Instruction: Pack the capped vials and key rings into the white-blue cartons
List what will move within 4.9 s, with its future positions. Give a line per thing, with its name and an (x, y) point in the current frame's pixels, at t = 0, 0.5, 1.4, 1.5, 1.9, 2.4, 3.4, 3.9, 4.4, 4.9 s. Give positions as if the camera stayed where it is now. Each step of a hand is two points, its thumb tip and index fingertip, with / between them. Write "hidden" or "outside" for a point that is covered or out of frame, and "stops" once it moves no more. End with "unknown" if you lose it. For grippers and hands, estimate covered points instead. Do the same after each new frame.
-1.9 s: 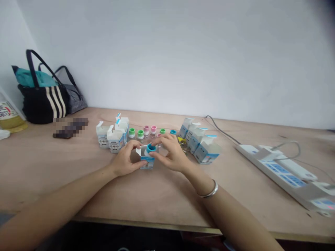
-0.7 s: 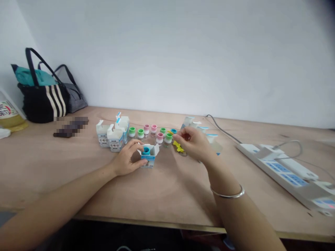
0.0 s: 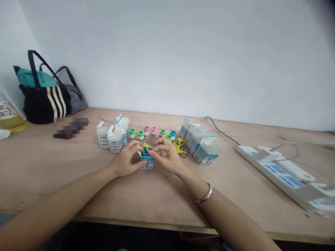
white-blue carton: (147, 162) (147, 162) (147, 162) (148, 161) (148, 159) (148, 158) (148, 160) (100, 164) (105, 156) (109, 148)
white-blue carton: (116, 142) (116, 142) (116, 142) (116, 142) (116, 142) (116, 142) (116, 142) (115, 142) (145, 149) (149, 148)
key ring with yellow tag: (148, 147) (151, 150) (153, 151) (153, 154) hidden hidden hidden hidden hidden hidden
left hand: (145, 161)/(144, 153) (145, 161)/(144, 152) (145, 161)/(145, 151) (145, 161)/(144, 148) (145, 160)/(145, 150) (145, 159)/(142, 152) (145, 163)/(147, 149) (96, 162)/(103, 153) unknown
right hand: (149, 151)/(152, 153) (148, 151)/(146, 148) (151, 151)/(150, 145) (154, 147)/(153, 142) (153, 147)/(154, 143) (153, 151)/(155, 133) (154, 146)/(151, 149) (127, 146)/(120, 139) (146, 145)/(148, 146) (148, 151)/(149, 151)

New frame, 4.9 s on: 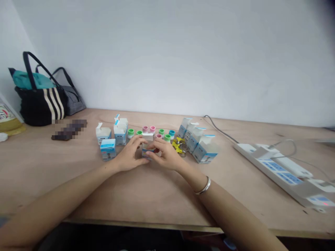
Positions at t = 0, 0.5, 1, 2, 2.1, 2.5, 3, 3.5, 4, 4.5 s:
white-blue carton: (147, 149) (144, 155) (145, 158) stops
pink-capped vial: (159, 137) (158, 140) (152, 143) (146, 152) (146, 153) (146, 153) (146, 152) (147, 153) (146, 152) hidden
key ring with yellow tag: hidden hidden hidden (178, 142) (178, 142) (162, 136) (149, 147) (151, 149) (151, 151) hidden
left hand: (148, 160)/(147, 144) (147, 163)/(143, 146) (148, 162)/(142, 145) (146, 161)/(146, 147) (145, 162)/(147, 150) (145, 161)/(147, 152) (145, 161)/(146, 154) (145, 161)/(146, 155) (144, 159)/(143, 145) (144, 157)/(143, 154)
right hand: (147, 151)/(148, 151) (158, 141)/(157, 138) (157, 144)/(158, 144) (182, 147)/(183, 145) (182, 147)/(182, 145) (166, 138)/(167, 140) (151, 150)/(153, 153) (151, 153)/(149, 143) (158, 142)/(157, 141) (150, 151)/(149, 145)

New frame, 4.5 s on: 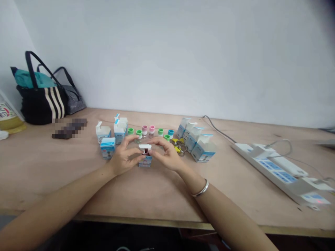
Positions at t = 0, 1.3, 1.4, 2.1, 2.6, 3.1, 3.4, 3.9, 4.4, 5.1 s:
white-blue carton: (145, 157) (146, 157) (146, 157) (128, 146) (119, 144) stops
white-blue carton: (103, 133) (103, 133) (103, 133) (95, 125) (148, 156) (148, 160) stops
pink-capped vial: (145, 130) (145, 130) (145, 130) (145, 130) (145, 130) (145, 130) (145, 130) (147, 131) (156, 140) (149, 154)
left hand: (143, 155)/(143, 152) (144, 156)/(145, 152) (143, 154)/(143, 149) (98, 116)/(94, 114) (140, 146)/(144, 137) (142, 153)/(147, 149) (143, 163)/(146, 155) (144, 162)/(139, 155) (144, 161)/(139, 154) (145, 162)/(147, 152)
right hand: (150, 149)/(148, 143) (149, 158)/(151, 155) (148, 160)/(151, 155) (129, 151)/(131, 142) (158, 137)/(155, 138) (154, 150)/(152, 145) (157, 140)/(155, 140) (148, 128)/(148, 128) (160, 142)/(164, 141) (175, 142)/(176, 144)

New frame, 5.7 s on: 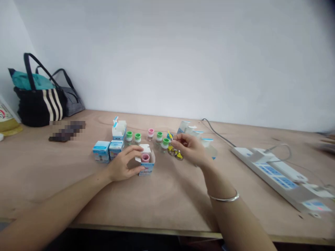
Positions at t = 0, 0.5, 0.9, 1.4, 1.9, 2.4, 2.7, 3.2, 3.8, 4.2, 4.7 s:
white-blue carton: (147, 165) (146, 166) (146, 168) (146, 166) (146, 166) (147, 165) (147, 164) (147, 165) (146, 165) (141, 163) (124, 154)
key ring with yellow tag: (171, 137) (147, 154) (147, 158) (155, 151) (150, 159) (151, 161) hidden hidden hidden hidden hidden
left hand: (142, 167)/(144, 157) (143, 167)/(143, 158) (142, 166)/(143, 158) (142, 167)/(143, 158) (142, 167)/(144, 157) (143, 166)/(139, 154) (143, 166)/(145, 160) (145, 167)/(141, 157) (144, 168)/(145, 159) (143, 166)/(144, 156) (126, 152)/(133, 145)
right hand: (170, 143)/(171, 145) (150, 157)/(152, 157) (146, 164)/(149, 159) (148, 154)/(156, 158) (147, 153)/(155, 151) (155, 146)/(154, 149) (148, 154)/(149, 149) (149, 157)/(152, 156) (148, 163)/(151, 166) (148, 163)/(147, 159) (146, 155)/(146, 153)

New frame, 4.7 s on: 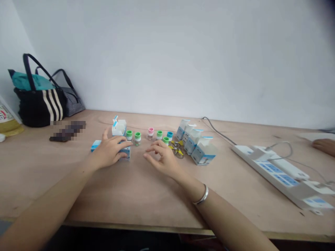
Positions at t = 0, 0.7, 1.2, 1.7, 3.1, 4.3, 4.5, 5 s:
white-blue carton: (95, 146) (86, 145) (89, 151) stops
white-blue carton: (125, 153) (116, 149) stops
white-blue carton: (119, 130) (123, 114) (149, 157) (147, 158) (149, 162) stops
green-capped vial: (166, 142) (166, 142) (166, 142) (166, 143) (148, 155) stops
key ring with yellow tag: hidden hidden hidden hidden (173, 148) (153, 155) (153, 156) hidden
left hand: (126, 151)/(133, 144) (118, 150)/(123, 141) (148, 166)/(149, 147) (142, 164)/(144, 153) (144, 163)/(145, 153) (144, 162)/(145, 153) (144, 163)/(144, 148) (144, 161)/(146, 154)
right hand: (146, 154)/(146, 152) (127, 117)/(129, 118) (147, 155)/(145, 155) (165, 142)/(166, 140) (177, 151)/(175, 152) (151, 150)/(154, 152) (156, 143)/(159, 144) (153, 151)/(151, 142)

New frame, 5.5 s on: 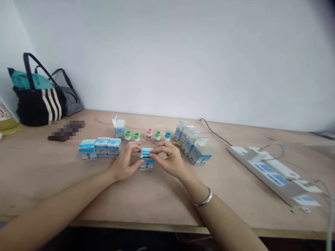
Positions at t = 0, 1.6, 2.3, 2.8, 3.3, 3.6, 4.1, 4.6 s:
white-blue carton: (147, 160) (126, 144) stops
white-blue carton: (120, 128) (114, 121) (151, 156) (149, 157) (150, 158) (149, 158) stops
blue-capped vial: (167, 137) (167, 137) (167, 137) (167, 137) (169, 136) (161, 137) (149, 151) (148, 153)
left hand: (142, 160)/(141, 147) (119, 111)/(118, 110) (147, 158)/(150, 148) (147, 159)/(145, 152) (145, 160)/(144, 152) (145, 160)/(141, 153) (144, 160)/(140, 153) (144, 160)/(146, 152)
right hand: (150, 153)/(151, 154) (150, 156)/(150, 156) (155, 147)/(155, 144) (156, 145)/(158, 147) (169, 135)/(170, 134) (162, 138)/(166, 131) (146, 155)/(148, 148) (168, 146)/(168, 145)

